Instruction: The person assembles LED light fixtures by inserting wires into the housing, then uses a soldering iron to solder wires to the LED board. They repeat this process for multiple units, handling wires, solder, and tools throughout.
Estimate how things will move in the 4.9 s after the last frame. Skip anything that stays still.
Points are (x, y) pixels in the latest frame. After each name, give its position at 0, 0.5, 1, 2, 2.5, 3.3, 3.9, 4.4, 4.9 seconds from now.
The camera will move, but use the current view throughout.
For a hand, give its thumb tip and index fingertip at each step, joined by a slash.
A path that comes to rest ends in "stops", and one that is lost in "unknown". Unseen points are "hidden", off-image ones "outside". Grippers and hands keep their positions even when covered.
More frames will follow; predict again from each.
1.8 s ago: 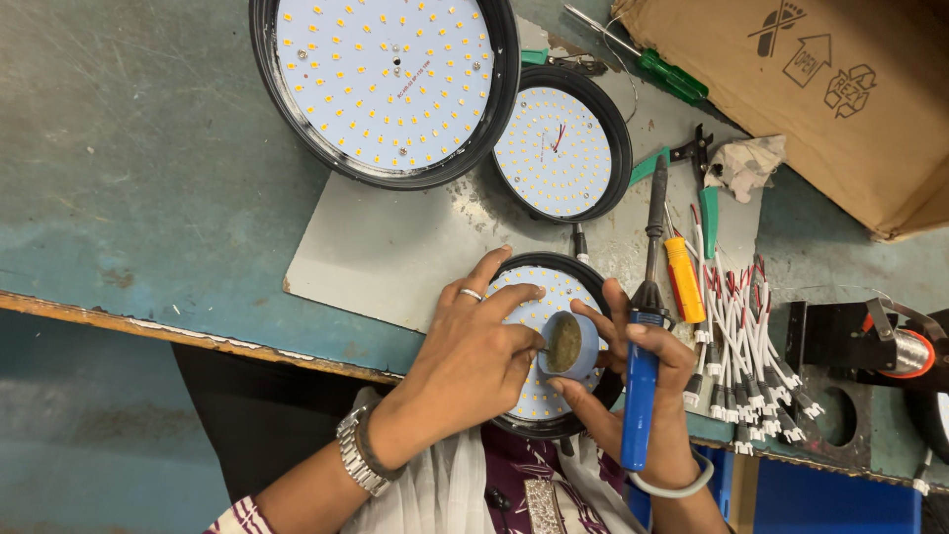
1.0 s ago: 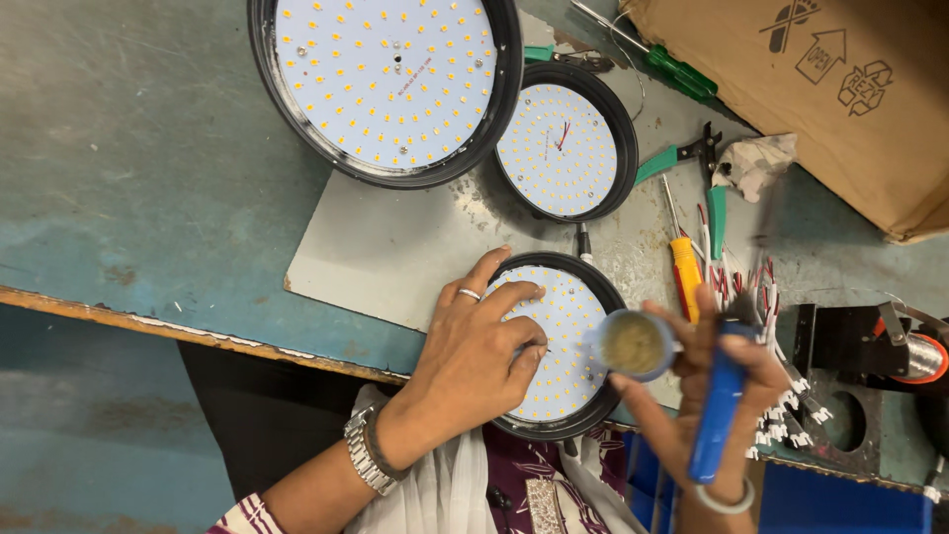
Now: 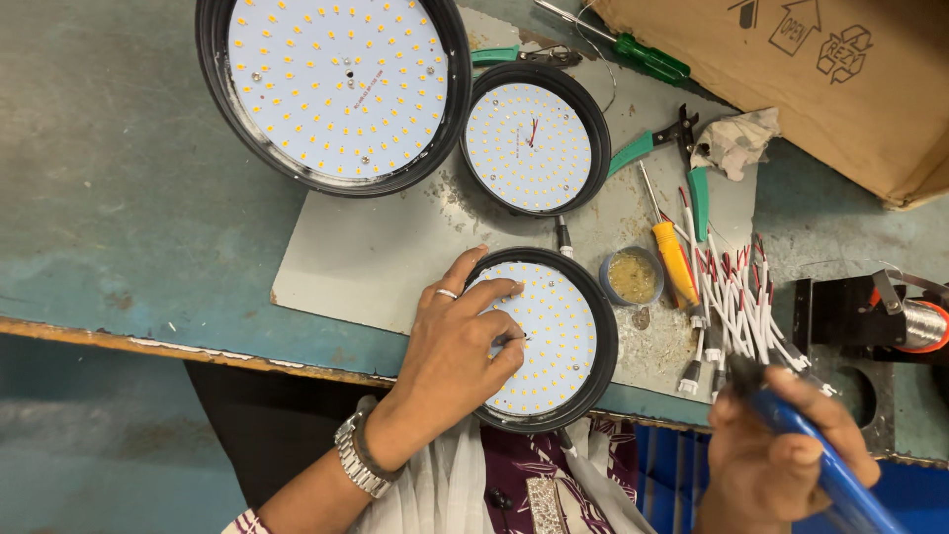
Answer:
blue soldering iron: (786, 418) (705, 398) (712, 404) (712, 385) (596, 346) (581, 365) (574, 360) stops
round black LED fixture: (531, 341) (534, 338) (532, 337) (510, 288) (505, 336) (510, 355) (504, 353) stops
left hand: (515, 341)/(510, 345) (520, 339)/(513, 342) (519, 335)/(515, 337) (460, 318)/(448, 303) (513, 254)/(538, 219) (501, 369)/(509, 363) (516, 365)/(512, 356) (512, 348)/(508, 339) (500, 354)/(510, 331)
right hand: (797, 434)/(818, 396) (684, 382)/(681, 363) (698, 388)/(693, 366) (712, 391)/(702, 357) (570, 360)/(585, 343) (568, 381)/(572, 360) (562, 385)/(562, 358) stops

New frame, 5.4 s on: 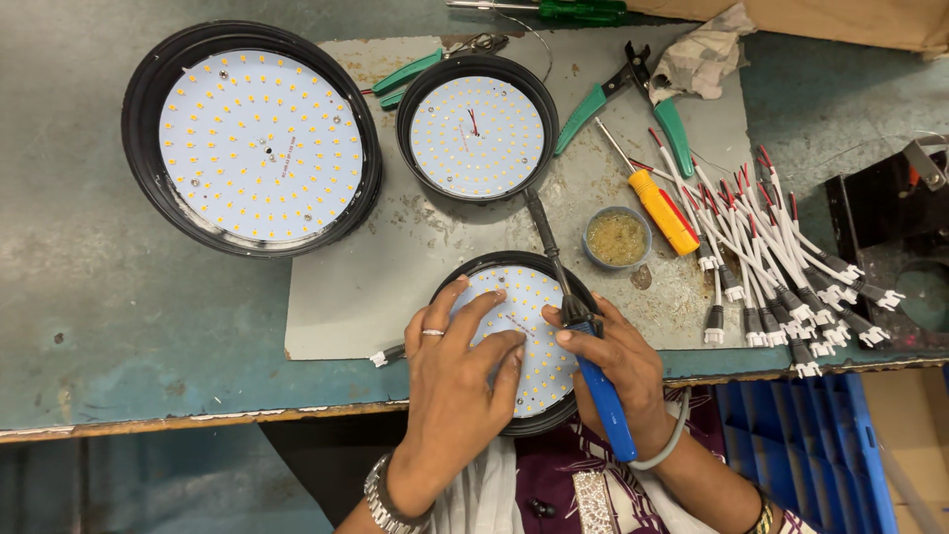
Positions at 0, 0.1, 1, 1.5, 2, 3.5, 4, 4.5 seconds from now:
blue soldering iron: (583, 332) (583, 332) (664, 199) (652, 293) (619, 284) (742, 214) (772, 383) (741, 382)
small round flux tin: (617, 239) (617, 239) (622, 239) (585, 340) (561, 341) (623, 257) stops
round black LED fixture: (513, 343) (513, 342) (507, 343) (499, 339) (489, 342) (506, 339) stops
right hand: (584, 359)/(565, 333) (585, 360)/(566, 332) (620, 266)/(649, 209) (597, 383)/(633, 317) (584, 379)/(599, 293) (651, 287)/(723, 234) (773, 385)/(796, 345) (697, 375)/(691, 354)

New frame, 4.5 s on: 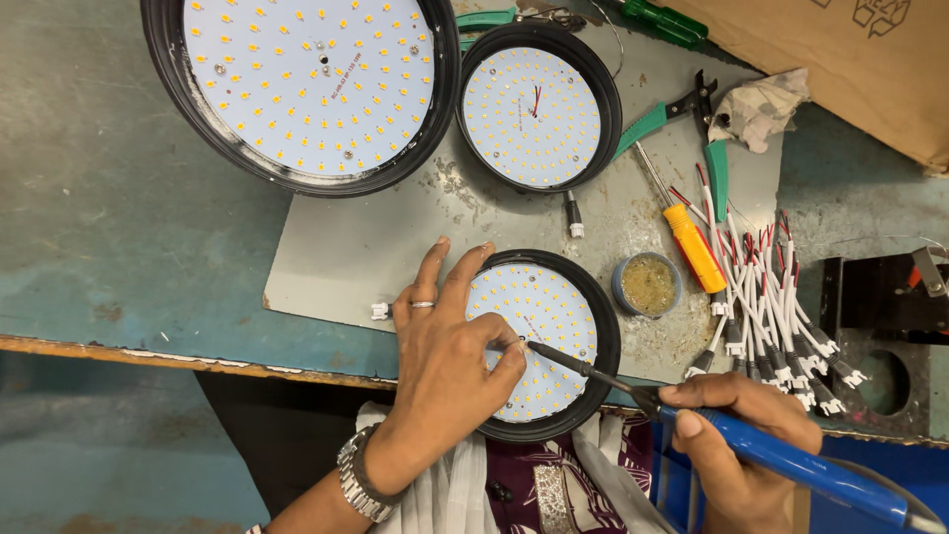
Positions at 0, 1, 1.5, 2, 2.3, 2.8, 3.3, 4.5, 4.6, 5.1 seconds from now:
blue soldering iron: (719, 427) (700, 425) (721, 426) (742, 431) (914, 487) hidden hidden (613, 364) (598, 360) (596, 326)
round black LED fixture: (528, 346) (527, 345) (528, 343) (529, 344) (509, 344) outside outside hidden hidden hidden
round black LED fixture: (535, 111) (535, 111) (535, 111) (535, 111) (535, 111) (535, 111) (535, 111) (508, 331) stops
left hand: (515, 353)/(506, 352) (516, 352)/(504, 353) (511, 351)/(503, 353) (510, 349)/(497, 344) (468, 272)/(468, 237) (895, 449)/(895, 412) (807, 458)/(821, 447) (472, 426)/(490, 398) (485, 444)/(491, 401) (512, 338)/(505, 322)
right hand: (680, 412)/(676, 390) (661, 418)/(661, 391) (685, 414)/(685, 385) (709, 418)/(710, 390) (945, 515)/(924, 481) outside unknown

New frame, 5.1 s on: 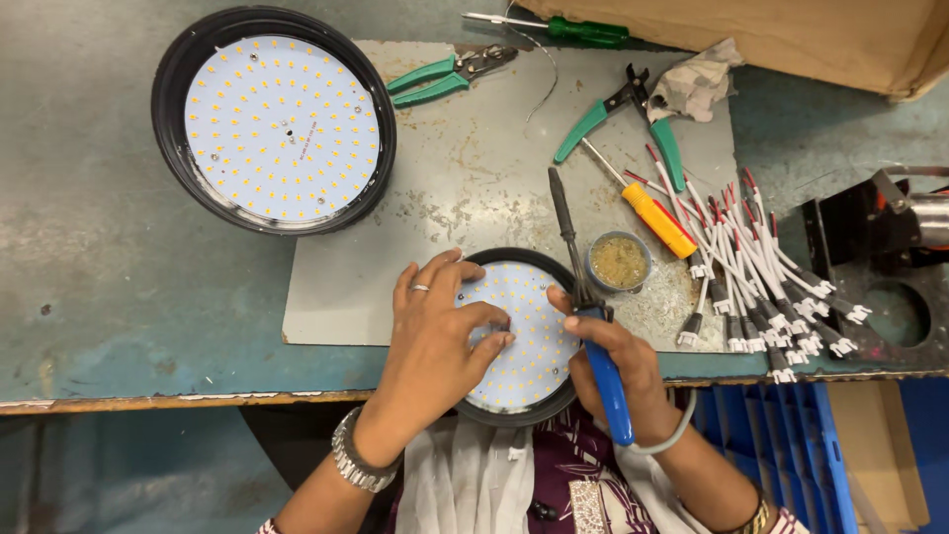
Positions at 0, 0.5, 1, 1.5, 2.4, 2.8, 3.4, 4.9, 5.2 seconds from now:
blue soldering iron: (590, 314) (590, 310) (593, 313) (594, 296) (590, 263) (676, 227) (664, 224) (633, 278) (621, 278)
small round flux tin: (618, 263) (618, 263) (618, 263) (618, 263) (618, 263) (618, 263) (619, 260) (584, 329) (573, 329)
round black LED fixture: (509, 335) (507, 337) (508, 334) (509, 326) (499, 302) (508, 302) (518, 302) (536, 342) (537, 342)
left hand: (509, 339)/(501, 326) (491, 321)/(490, 316) (475, 301)/(472, 300) (501, 319)/(488, 318) (481, 302)/(474, 292) (512, 319)/(509, 313) (504, 290)/(498, 297) (528, 348)/(530, 342) (535, 346)/(532, 343)
right hand: (578, 353)/(576, 325) (576, 345)/(576, 320) (578, 343)/(578, 318) (579, 331)/(578, 302) (586, 297)/(575, 271) (643, 270)/(661, 229) (617, 272)/(646, 226) (586, 367)/(619, 290) (582, 367)/(602, 286)

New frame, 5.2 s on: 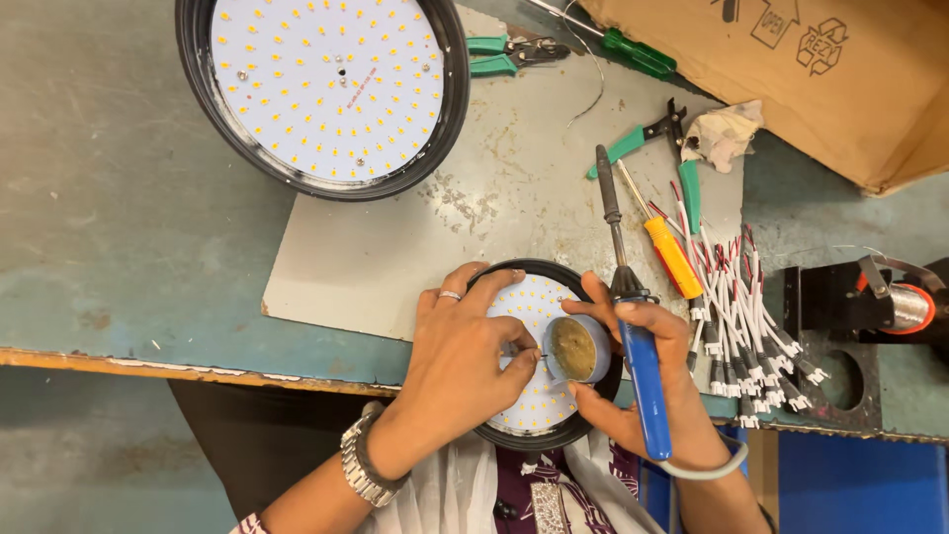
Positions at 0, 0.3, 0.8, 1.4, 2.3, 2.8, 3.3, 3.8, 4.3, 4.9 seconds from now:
blue soldering iron: (632, 309) (626, 314) (626, 320) (707, 308) (782, 412) (720, 417) (716, 422) (719, 420) (714, 433) (747, 422)
small round flux tin: (577, 350) (574, 355) (575, 359) (632, 338) (638, 293) stops
right hand: (570, 387)/(618, 315) (569, 392)/(610, 325) (567, 399)/(609, 332) (618, 377)/(695, 313) (782, 414)/(815, 378) (690, 401)/(687, 373) (692, 406)/(690, 378) (692, 404)/(690, 374) (676, 413)/(676, 388) (715, 404)/(713, 378)

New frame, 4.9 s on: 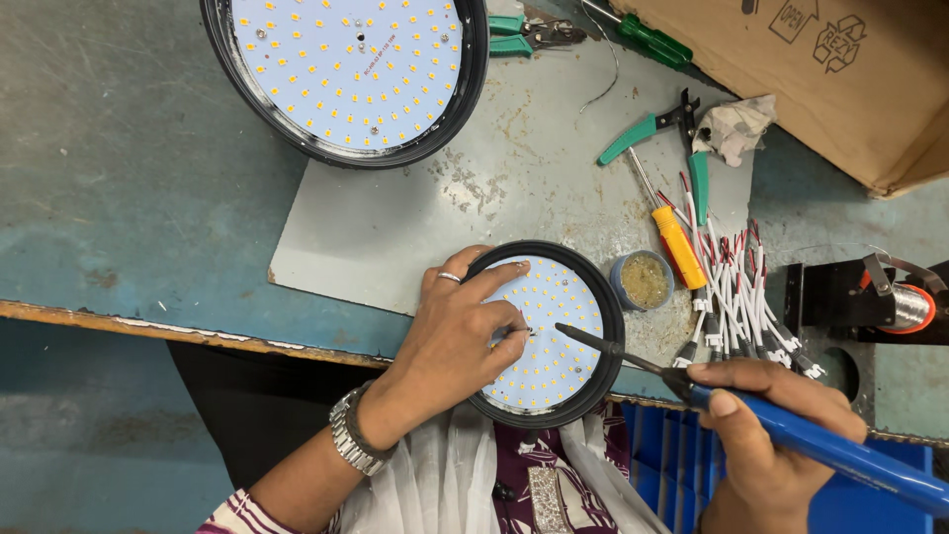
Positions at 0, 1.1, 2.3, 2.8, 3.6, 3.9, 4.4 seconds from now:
blue soldering iron: (744, 411) (779, 424) (580, 327) (659, 348) (722, 309) (635, 314) (628, 307)
small round flux tin: (642, 280) (642, 280) (642, 280) (642, 280) (636, 318) (574, 341) (561, 338)
round black LED fixture: (534, 335) (495, 218) (506, 312) (499, 320) (513, 328) (516, 329) (522, 328)
left hand: (519, 338)/(515, 333) (437, 198)/(456, 148) (496, 326)/(494, 312) (514, 333)/(504, 329) (506, 336)/(505, 335) (510, 340)/(512, 336) (520, 344)/(515, 332)
right hand: (714, 392)/(713, 367) (803, 438)/(833, 426) (552, 339)/(564, 317) (610, 357)/(646, 335) (605, 354)/(701, 314) (564, 380)/(625, 320) (561, 379)/(614, 308)

